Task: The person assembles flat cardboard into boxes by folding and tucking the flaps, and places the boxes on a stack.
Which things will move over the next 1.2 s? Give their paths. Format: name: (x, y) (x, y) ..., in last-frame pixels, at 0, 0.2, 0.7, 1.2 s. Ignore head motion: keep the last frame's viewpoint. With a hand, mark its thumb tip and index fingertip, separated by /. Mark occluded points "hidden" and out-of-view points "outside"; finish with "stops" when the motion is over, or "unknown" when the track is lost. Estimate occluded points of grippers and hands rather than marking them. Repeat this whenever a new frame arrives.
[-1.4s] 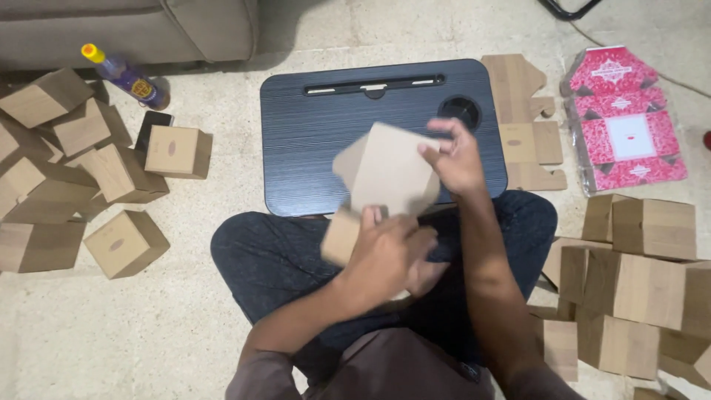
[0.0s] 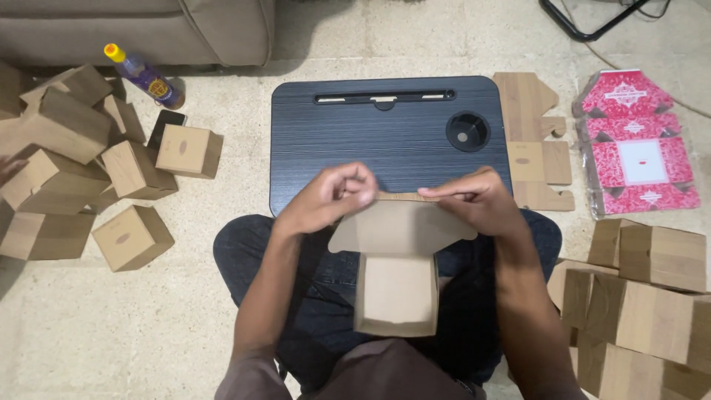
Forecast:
brown cardboard box with open lid: (398, 258) (401, 258) (406, 294) (378, 180)
left hand: (372, 196)/(377, 191) (392, 204)/(394, 198) (379, 209)/(398, 197) (345, 133)/(353, 88)
right hand: (436, 204)/(423, 191) (431, 204)/(417, 192) (423, 207)/(410, 195) (435, 160)/(435, 123)

